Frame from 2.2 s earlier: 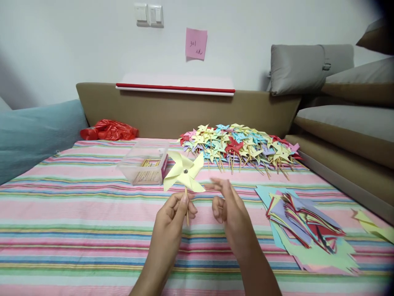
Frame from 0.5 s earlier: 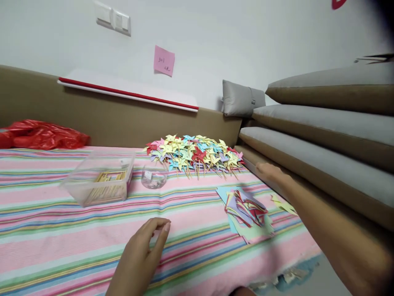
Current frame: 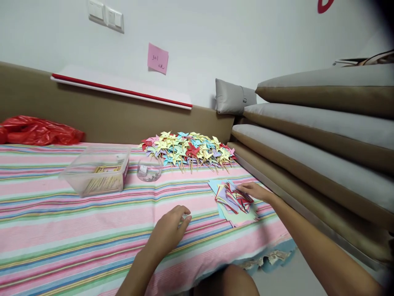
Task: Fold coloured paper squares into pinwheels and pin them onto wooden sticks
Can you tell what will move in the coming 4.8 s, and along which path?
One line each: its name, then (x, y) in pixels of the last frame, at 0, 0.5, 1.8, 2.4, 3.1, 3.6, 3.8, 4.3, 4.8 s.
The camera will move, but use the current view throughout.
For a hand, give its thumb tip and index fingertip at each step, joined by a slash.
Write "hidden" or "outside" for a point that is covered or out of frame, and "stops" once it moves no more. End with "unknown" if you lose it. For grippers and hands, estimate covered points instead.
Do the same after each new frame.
purple paper square (pinwheel): (240, 191) (246, 174) (243, 188) (220, 188) (177, 189) (180, 188) (183, 187) stops
left hand: (189, 215)/(191, 217) (188, 217)/(190, 221) (186, 223)/(187, 228) (193, 206)/(194, 205) (175, 190)/(174, 189) (177, 192)/(176, 191) (179, 193)/(179, 194) (186, 196)/(183, 195) (186, 197)/(182, 197)
right hand: (236, 191)/(235, 189) (247, 172)/(250, 173) (241, 188)/(243, 185) unknown

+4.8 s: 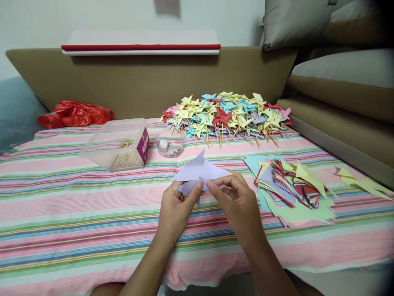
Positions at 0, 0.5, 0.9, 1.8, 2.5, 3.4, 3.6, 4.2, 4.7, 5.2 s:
purple paper square (pinwheel): (201, 174) (209, 191) (219, 181) (209, 181) (193, 176) (205, 179) (206, 178) (201, 179) (209, 197) (218, 179)
left hand: (206, 183)/(202, 182) (212, 195)/(206, 190) (215, 193)/(209, 179) (208, 183)/(207, 182) (192, 176)/(194, 177) (207, 183)/(207, 181) (207, 184)/(207, 182) (202, 181)/(201, 185) (209, 196)/(200, 206) (217, 187)/(214, 189)
right hand: (211, 183)/(216, 184) (213, 193)/(208, 189) (218, 182)/(214, 183) (214, 181)/(209, 178) (210, 188)/(211, 170) (211, 183)/(214, 187) (210, 183)/(214, 187) (212, 185)/(237, 167) (209, 197)/(208, 196) (216, 180)/(214, 180)

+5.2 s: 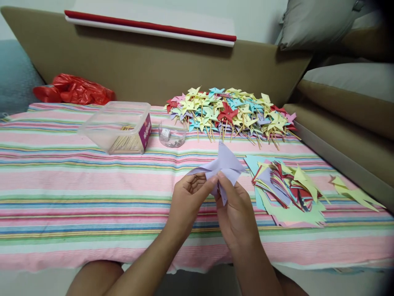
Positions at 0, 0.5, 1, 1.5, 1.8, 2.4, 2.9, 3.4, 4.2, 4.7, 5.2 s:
purple paper square (pinwheel): (220, 170) (199, 168) (202, 169) (205, 169) (208, 169) (213, 188) (222, 174) (218, 175) (207, 174) (198, 169) (204, 170)
left hand: (219, 178)/(214, 180) (197, 166)/(198, 172) (200, 169)/(199, 177) (206, 171)/(198, 185) (209, 172)/(195, 188) (212, 187)/(200, 196) (213, 183)/(211, 173) (216, 185)/(215, 175) (206, 172)/(203, 183) (199, 168)/(196, 178) (209, 173)/(206, 181)
right hand: (219, 171)/(216, 171) (220, 175)/(233, 157) (208, 178)/(206, 180) (211, 176)/(210, 181) (211, 176)/(212, 183) (219, 184)/(213, 181) (225, 175)/(221, 172) (221, 175)/(217, 173) (217, 173)/(213, 169) (209, 180)/(206, 181) (214, 177)/(213, 178)

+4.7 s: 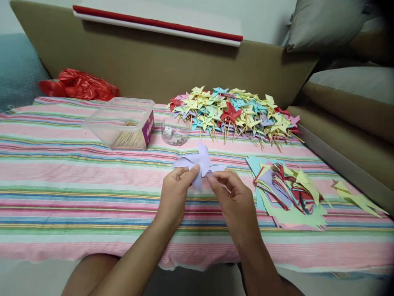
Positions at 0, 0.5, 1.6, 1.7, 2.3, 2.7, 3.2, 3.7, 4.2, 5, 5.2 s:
purple paper square (pinwheel): (201, 166) (206, 168) (210, 166) (210, 165) (200, 165) (161, 172) (120, 177) (141, 189) (137, 191) (138, 180) (143, 180)
left hand: (202, 165)/(198, 175) (211, 171)/(208, 179) (213, 172)/(210, 179) (213, 172)/(211, 178) (203, 167)/(199, 175) (161, 172)/(159, 184) (118, 174)/(123, 187) (134, 186)/(142, 200) (131, 187)/(142, 197) (136, 178)/(141, 187) (143, 178)/(147, 184)
right hand: (211, 178)/(208, 179) (216, 175)/(215, 176) (217, 173)/(216, 176) (216, 173)/(216, 176) (206, 176)/(208, 174) (169, 184)/(171, 184) (177, 132)/(179, 134) (170, 141)/(173, 138) (171, 141)/(174, 137) (217, 170)/(214, 168) (216, 189)/(211, 172)

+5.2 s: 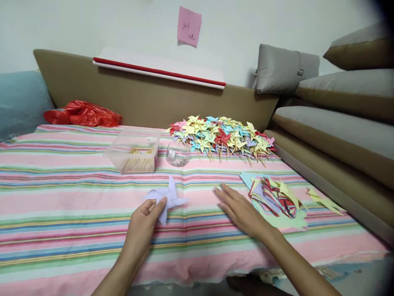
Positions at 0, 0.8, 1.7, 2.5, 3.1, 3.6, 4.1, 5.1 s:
purple paper square (pinwheel): (166, 199) (179, 196) (192, 199) (194, 200) (195, 201) (198, 201) (200, 203) (198, 216)
small metal pin: (215, 191) (216, 189) (196, 209) (197, 209) (198, 209) hidden hidden hidden
left hand: (168, 197)/(169, 203) (182, 198)/(173, 213) (194, 205)/(187, 217) (196, 208)/(189, 223) (196, 209)/(194, 220) (198, 210)/(199, 211) (197, 212)/(198, 206) (188, 217)/(198, 211)
right hand: (224, 203)/(217, 188) (219, 194)/(214, 190) (202, 210)/(198, 212) (201, 209)/(199, 212) (200, 208)/(200, 209) (201, 206)/(209, 200) (201, 209)/(201, 208) (204, 211)/(200, 211)

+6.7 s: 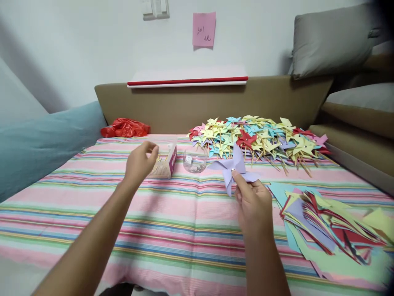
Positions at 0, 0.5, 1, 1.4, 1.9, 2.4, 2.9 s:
purple paper square (pinwheel): (233, 169) (234, 168) (237, 169) (221, 170) (212, 170) (217, 188) (230, 227)
small metal pin: (233, 169) (234, 168) (236, 169) (222, 172) hidden hidden hidden
wooden stick: hidden hidden (166, 133) (181, 182) (187, 190) (198, 186) (223, 206)
right hand: (233, 170)/(237, 175) (234, 168)/(236, 175) (238, 170)/(239, 177) (221, 172)/(227, 182) (211, 175)/(215, 180) (212, 186)/(208, 187) (228, 201)/(221, 201)

